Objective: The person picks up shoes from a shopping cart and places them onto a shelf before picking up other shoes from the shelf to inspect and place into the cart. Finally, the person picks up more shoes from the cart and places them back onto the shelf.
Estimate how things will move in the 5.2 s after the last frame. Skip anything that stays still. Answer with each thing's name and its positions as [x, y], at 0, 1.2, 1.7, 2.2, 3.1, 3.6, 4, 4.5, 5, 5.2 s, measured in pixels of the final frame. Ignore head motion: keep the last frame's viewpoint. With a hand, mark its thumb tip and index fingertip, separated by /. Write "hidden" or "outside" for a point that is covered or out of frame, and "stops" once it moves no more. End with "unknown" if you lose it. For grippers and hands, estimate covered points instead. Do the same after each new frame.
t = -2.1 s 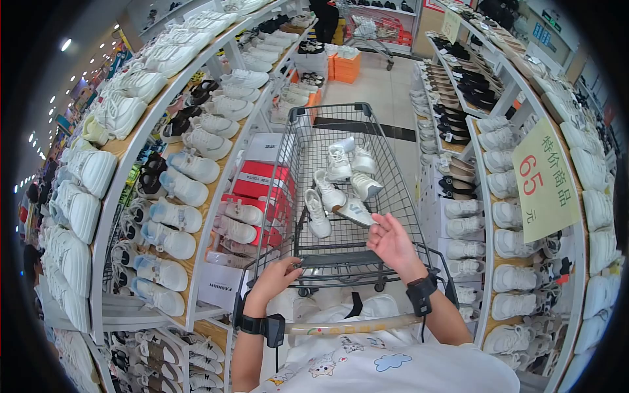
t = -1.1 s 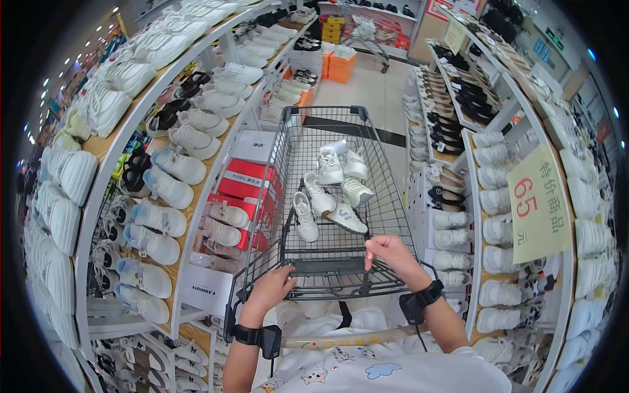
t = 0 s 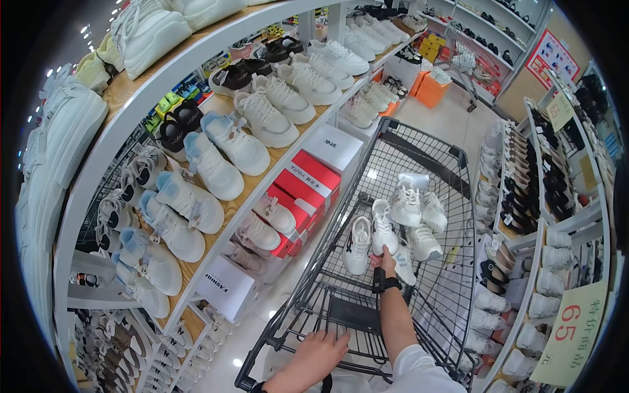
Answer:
metal wire shopping cart: [388, 251] [388, 251] [388, 251] [388, 251] [388, 251] [388, 251] [397, 255] [402, 249] [434, 212] [452, 194]
white sneaker with navy X logo: [383, 229] [395, 256] [458, 317] [450, 306] [456, 313] [445, 315] [432, 319] [431, 317] [466, 263] [477, 233]
white sneaker with navy X logo: [358, 246] [358, 246] [356, 248] [355, 248] [363, 259] [345, 283] [337, 278] [344, 268] [388, 228] [408, 208]
left hand: [344, 350]/[347, 336] [350, 344]/[351, 328] [351, 262]/[351, 260] [352, 248]/[356, 240] [373, 250]/[376, 247] [340, 277]/[350, 264] [329, 273]/[337, 261] [338, 263]/[345, 253] [386, 220]/[394, 210] [407, 200]/[413, 191]
right hand: [384, 244]/[376, 252] [410, 270]/[400, 276] [460, 347]/[457, 340] [454, 342]/[461, 333] [460, 338]/[455, 337] [451, 334]/[451, 334] [439, 336]/[450, 337] [432, 333]/[450, 334] [466, 290]/[481, 288] [479, 260]/[491, 255]

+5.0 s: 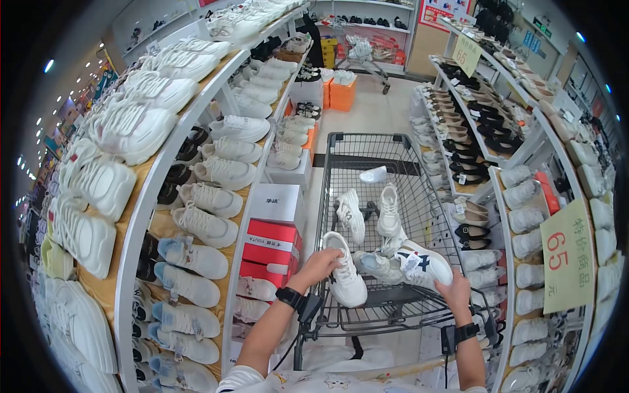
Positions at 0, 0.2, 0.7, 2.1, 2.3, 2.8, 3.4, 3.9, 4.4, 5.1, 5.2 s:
metal wire shopping cart: [378, 234] [389, 208] [388, 165] [346, 141] [336, 139] stops
white sneaker with navy X logo: [423, 266] [421, 238] [423, 191] [416, 166] [412, 168] [411, 169] [378, 147] [302, 163] [300, 169] [271, 224] [268, 225]
white sneaker with navy X logo: [344, 270] [355, 242] [363, 195] [276, 240] [268, 240] [268, 241] [268, 221] stops
left hand: [338, 266]/[341, 255] [349, 239]/[350, 229] [361, 194]/[363, 186] [267, 244]/[265, 240] [260, 250]/[258, 247] [261, 250]/[256, 247] [301, 217]/[299, 209] [301, 190]/[289, 186] [298, 190]/[287, 188] [266, 226]/[257, 224] [261, 225]/[253, 225]
right hand: [436, 284]/[450, 274] [436, 255]/[446, 243] [441, 205]/[448, 194] [439, 170]/[448, 158] [434, 170]/[445, 158] [434, 170]/[442, 158] [413, 134]/[417, 132] [324, 163]/[331, 161] [319, 175]/[327, 168] [332, 181]/[331, 181] [332, 181]/[330, 181]

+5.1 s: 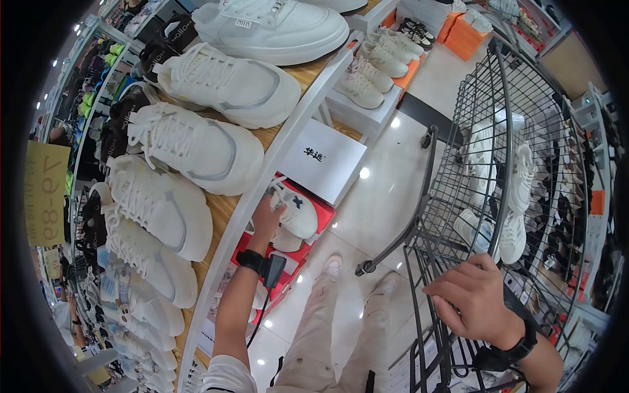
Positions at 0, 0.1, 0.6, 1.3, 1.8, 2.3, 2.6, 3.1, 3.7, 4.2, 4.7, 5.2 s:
metal wire shopping cart: [491, 201] [491, 201] [491, 201] [491, 201] [539, 226] [540, 235] [508, 218] [523, 214] [525, 207] stops
chunky white lace-up sneaker: hidden hidden hidden hidden [491, 162] [491, 162] [491, 162] [491, 162] [491, 162] [484, 153] [485, 152] [528, 162]
chunky white lace-up sneaker: [520, 178] [520, 178] [520, 178] [520, 178] [520, 178] [520, 178] [520, 178] [524, 173] [491, 172] [487, 180] [488, 177] [492, 209]
left hand: [284, 208]/[273, 197] [278, 201]/[267, 195] [272, 204]/[263, 202] [270, 205]/[261, 198] [348, 246]/[344, 228] [472, 132]/[449, 109] [466, 149]/[451, 142] [482, 141]/[464, 141] [482, 140]/[465, 139] [481, 140]/[465, 142] [482, 140]/[465, 144] [485, 140]/[471, 142]
right hand: [438, 297]/[437, 294] [438, 296]/[435, 293] [439, 294]/[434, 290] [439, 297]/[436, 291] [427, 297]/[437, 297] [399, 306]/[405, 298] [500, 284]/[497, 277] [520, 186]/[522, 175] [481, 182]/[480, 164] [455, 195]/[483, 164] [465, 191]/[481, 160] [524, 185]/[516, 171]

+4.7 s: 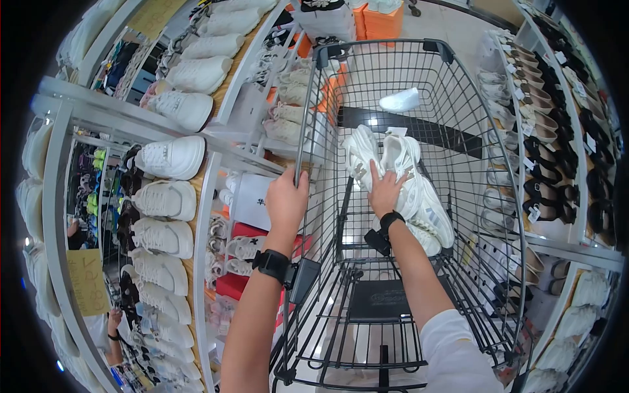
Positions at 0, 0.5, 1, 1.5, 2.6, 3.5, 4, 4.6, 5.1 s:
chunky white lace-up sneaker: [362, 157] [383, 155] [404, 189] [530, 290] [190, 337] [265, 238] [261, 219] stops
chunky white lace-up sneaker: [399, 169] [392, 204] [441, 253] [480, 349] [270, 318] [287, 235] [287, 224] [286, 229] [287, 239]
left hand: [304, 173]/[297, 180] [305, 171]/[299, 177] [326, 165]/[318, 167] [356, 202]/[347, 160] [194, 350]/[184, 345] [256, 243]/[256, 238] [244, 224]/[245, 219] [241, 220]/[242, 218] [242, 218]/[243, 216]
right hand: [372, 194]/[373, 161] [398, 175]/[402, 159] [446, 216]/[436, 176] [523, 374]/[556, 294] [240, 334]/[226, 311] [277, 245]/[271, 244] [279, 235]/[271, 234] [278, 240]/[271, 237] [280, 253]/[272, 249]

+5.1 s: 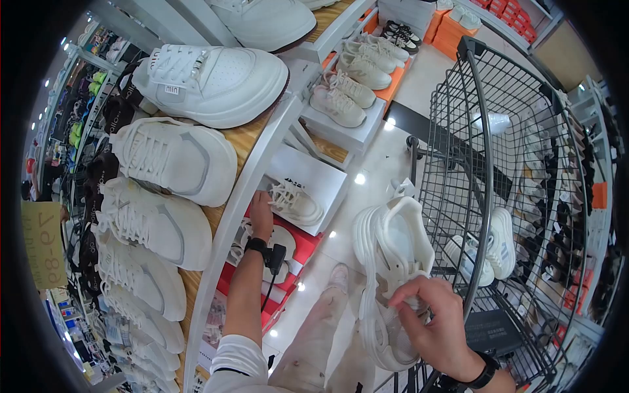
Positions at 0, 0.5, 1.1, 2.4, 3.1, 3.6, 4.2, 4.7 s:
chunky white lace-up sneaker: [393, 278] [395, 277] [395, 278] [361, 228] [300, 173] stops
left hand: [266, 202]/[268, 199] [267, 209]/[268, 205] [265, 207]/[267, 203] [332, 242]/[337, 237] [281, 169]/[282, 167] [282, 176]/[286, 169] [284, 184]/[286, 176] [340, 253]/[340, 238]
right hand: [404, 309]/[398, 304] [405, 310]/[397, 306] [406, 312]/[397, 308] [384, 330]/[378, 314] [378, 335]/[373, 315] [377, 335]/[370, 317] [375, 339]/[368, 324] [373, 346]/[369, 326]

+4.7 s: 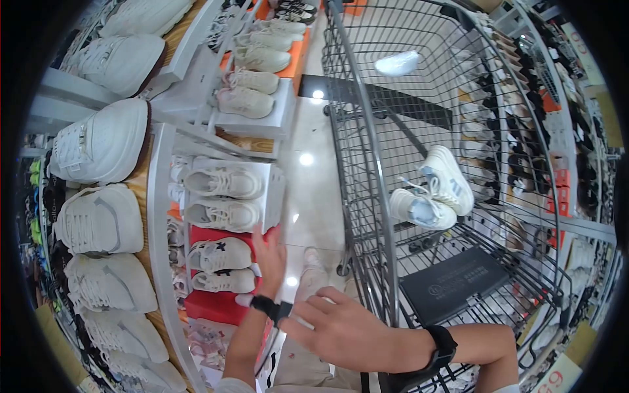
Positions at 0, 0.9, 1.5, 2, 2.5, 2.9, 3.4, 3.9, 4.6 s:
white sneaker with light blue stripes: [448, 180] [448, 174] [432, 182] stops
left hand: [282, 245]/[276, 231] [295, 316]/[293, 311] [291, 321]/[291, 317] [296, 317]/[296, 314] [293, 319]/[293, 315] [296, 316]/[296, 314] stops
right hand: [315, 335]/[302, 317] [433, 193]/[432, 190] [450, 195]/[447, 194] [432, 210]/[437, 204] [434, 204]/[436, 215] [435, 197]/[433, 201] [435, 194]/[426, 207] [432, 213]/[435, 208] [427, 199]/[430, 184]

